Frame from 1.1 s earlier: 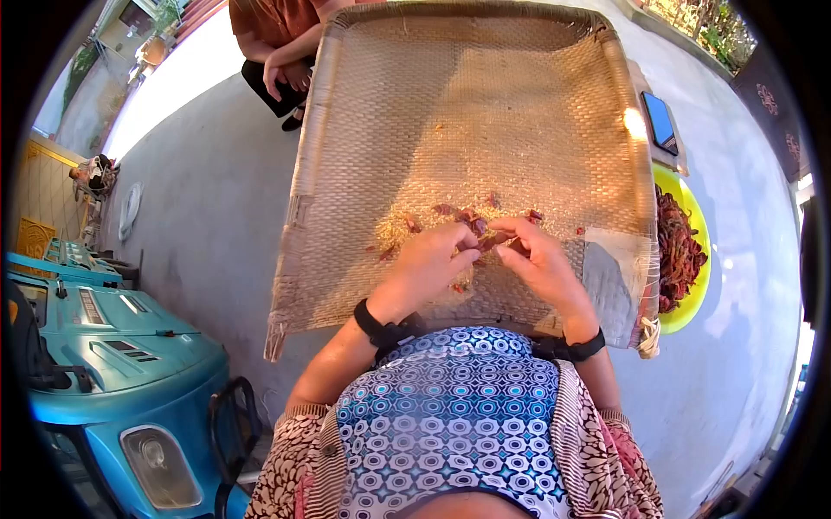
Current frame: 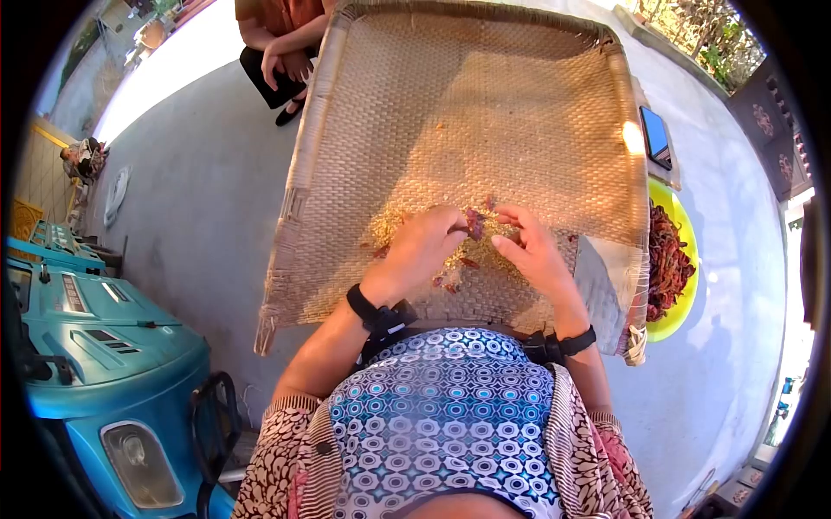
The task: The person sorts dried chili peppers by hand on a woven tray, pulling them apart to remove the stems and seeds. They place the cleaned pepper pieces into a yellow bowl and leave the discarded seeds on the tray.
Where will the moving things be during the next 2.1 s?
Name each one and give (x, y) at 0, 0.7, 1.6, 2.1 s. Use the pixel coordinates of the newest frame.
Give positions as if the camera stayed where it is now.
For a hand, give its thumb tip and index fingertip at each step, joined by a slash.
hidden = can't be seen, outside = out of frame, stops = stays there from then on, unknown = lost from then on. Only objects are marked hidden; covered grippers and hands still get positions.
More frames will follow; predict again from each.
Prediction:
dried red chili pepper: (476, 224) (648, 229) hidden hidden
left hand: (462, 236)/(462, 227) (420, 251)/(416, 231) (466, 271)/(468, 249) (315, 205)/(288, 175)
right hand: (495, 239)/(499, 213) (650, 235)/(655, 226) (552, 270)/(551, 256) (686, 316)/(698, 323)

